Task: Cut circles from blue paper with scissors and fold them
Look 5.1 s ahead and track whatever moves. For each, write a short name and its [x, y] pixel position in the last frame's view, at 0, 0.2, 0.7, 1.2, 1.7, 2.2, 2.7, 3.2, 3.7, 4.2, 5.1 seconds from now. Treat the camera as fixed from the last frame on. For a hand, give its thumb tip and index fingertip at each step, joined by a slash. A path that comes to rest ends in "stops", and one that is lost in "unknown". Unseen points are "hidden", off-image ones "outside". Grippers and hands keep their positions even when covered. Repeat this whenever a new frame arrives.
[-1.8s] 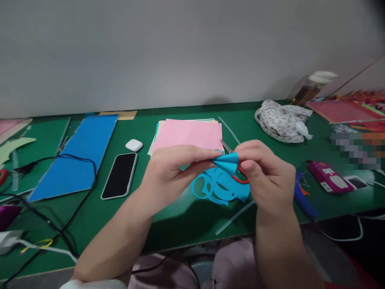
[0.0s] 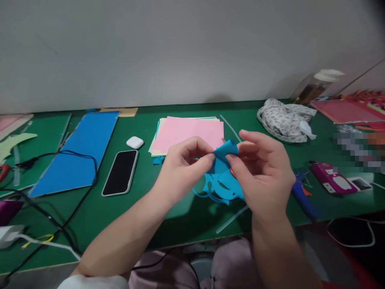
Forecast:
small blue paper circle: [224, 153] [225, 153] [227, 153] [227, 152] [224, 152] [221, 151] [221, 153] [219, 153] [228, 150] [230, 151] [237, 161]
left hand: [216, 157]/[214, 159] [216, 157]/[214, 160] [215, 156]/[216, 161] [219, 157]/[217, 161] [218, 156]/[214, 160] [217, 154]/[213, 158] [211, 152]/[213, 155] [209, 150]/[216, 146] [221, 152]/[221, 146] [216, 154]/[222, 149] [222, 164]/[230, 158]
right hand: [229, 157]/[240, 135] [228, 157]/[238, 136] [221, 158]/[232, 133] [222, 158]/[232, 133] [230, 153]/[241, 134] [227, 152]/[227, 146] [227, 152]/[229, 143] [230, 157]/[233, 138] [234, 152]/[244, 151] [234, 155]/[241, 148] [233, 160]/[231, 157]

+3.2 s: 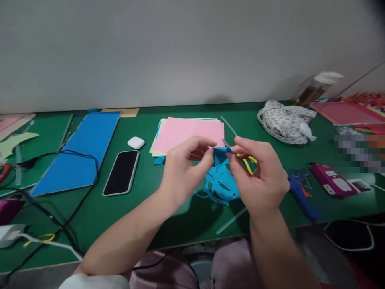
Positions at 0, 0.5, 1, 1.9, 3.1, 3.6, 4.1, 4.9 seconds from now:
small blue paper circle: [221, 154] [229, 151] [232, 152] [239, 161] [239, 164] [245, 171] [246, 174] [245, 167]
left hand: [211, 151]/[217, 147] [222, 153]/[222, 146] [218, 154]/[224, 149] [223, 165]/[232, 158] [224, 165]/[229, 161] [222, 172]/[236, 166] [224, 175]/[235, 169] [226, 169]/[232, 166]
right hand: [231, 157]/[235, 139] [235, 152]/[245, 151] [236, 156]/[242, 149] [234, 161]/[233, 157] [240, 162]/[238, 164] [242, 170]/[242, 168] [243, 174]/[241, 173] [245, 165]/[242, 166]

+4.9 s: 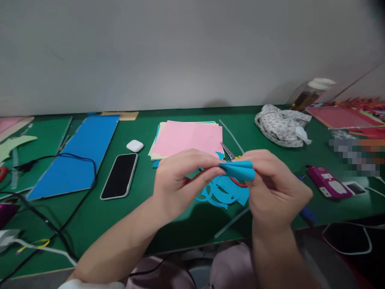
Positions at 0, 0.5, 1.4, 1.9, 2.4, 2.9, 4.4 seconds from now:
small blue paper circle: [240, 170] [232, 163] [231, 159] [231, 158] [231, 163] [236, 167] [233, 162]
left hand: [222, 172]/[228, 169] [220, 164]/[223, 163] [223, 162]/[222, 170] [225, 161]/[221, 172] [215, 160]/[223, 156] [215, 169]/[228, 165] [218, 162]/[219, 162]
right hand: [240, 168]/[237, 169] [236, 161]/[235, 164] [234, 156]/[234, 161] [235, 155]/[236, 160] [233, 161]/[231, 162] [236, 165]/[233, 164] [234, 160]/[233, 162]

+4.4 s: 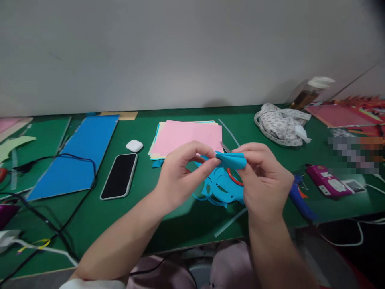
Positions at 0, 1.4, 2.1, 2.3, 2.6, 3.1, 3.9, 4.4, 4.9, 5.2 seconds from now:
small blue paper circle: [232, 161] [223, 157] [224, 162] [224, 164] [225, 163] [222, 163] [219, 163] [220, 160] stops
left hand: [217, 161]/[218, 161] [210, 160]/[216, 158] [214, 165]/[221, 163] [215, 167]/[222, 164] [216, 168]/[222, 167] [216, 167]/[217, 166] [209, 153]/[219, 156] [214, 157]/[216, 156] [219, 165]/[220, 161] [220, 165]/[221, 163]
right hand: [233, 159]/[232, 161] [232, 159]/[233, 159] [230, 164]/[228, 166] [231, 164]/[228, 168] [230, 165]/[228, 168] [226, 166]/[225, 168] [224, 162]/[224, 168] [228, 161]/[225, 163] [225, 165]/[225, 168] [225, 165]/[225, 170]

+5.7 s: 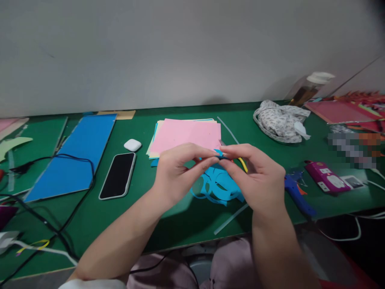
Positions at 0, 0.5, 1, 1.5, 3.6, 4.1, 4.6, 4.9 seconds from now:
small blue paper circle: [220, 156] [220, 157] [216, 154] [214, 161] [182, 165] [185, 170] [186, 178] [184, 178]
left hand: [217, 159]/[219, 158] [214, 157]/[214, 159] [212, 159]/[213, 160] [210, 161]/[211, 164] [180, 164]/[178, 164] [181, 168]/[182, 168] [187, 170]/[189, 166] [186, 168]/[188, 166]
right hand: [223, 161]/[221, 149] [222, 159]/[219, 149] [222, 155]/[220, 158] [222, 159]/[218, 164] unknown

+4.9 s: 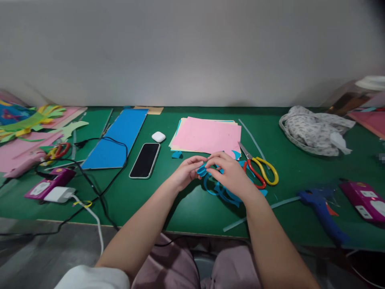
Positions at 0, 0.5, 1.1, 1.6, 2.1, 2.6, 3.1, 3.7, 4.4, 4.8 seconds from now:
small blue paper circle: [202, 170] [205, 170] [206, 165] [201, 158] [200, 162] [199, 165] [201, 165] [201, 165] [202, 164] [204, 164]
left hand: [205, 162]/[206, 160] [206, 163]/[207, 163] [209, 169]/[209, 163] [203, 160]/[203, 158] [205, 165]/[205, 162] [203, 167]/[205, 164] [204, 167]/[206, 164] [207, 166]/[204, 166] [204, 168]/[206, 164] [204, 168]/[208, 161]
right hand: [210, 169]/[206, 171] [211, 168]/[205, 167] [212, 163]/[207, 163] [207, 160]/[203, 153] [207, 160]/[202, 158] [206, 164]/[201, 158] [205, 164]/[200, 158] [204, 163]/[199, 160] [201, 165]/[199, 158] [207, 159]/[202, 154]

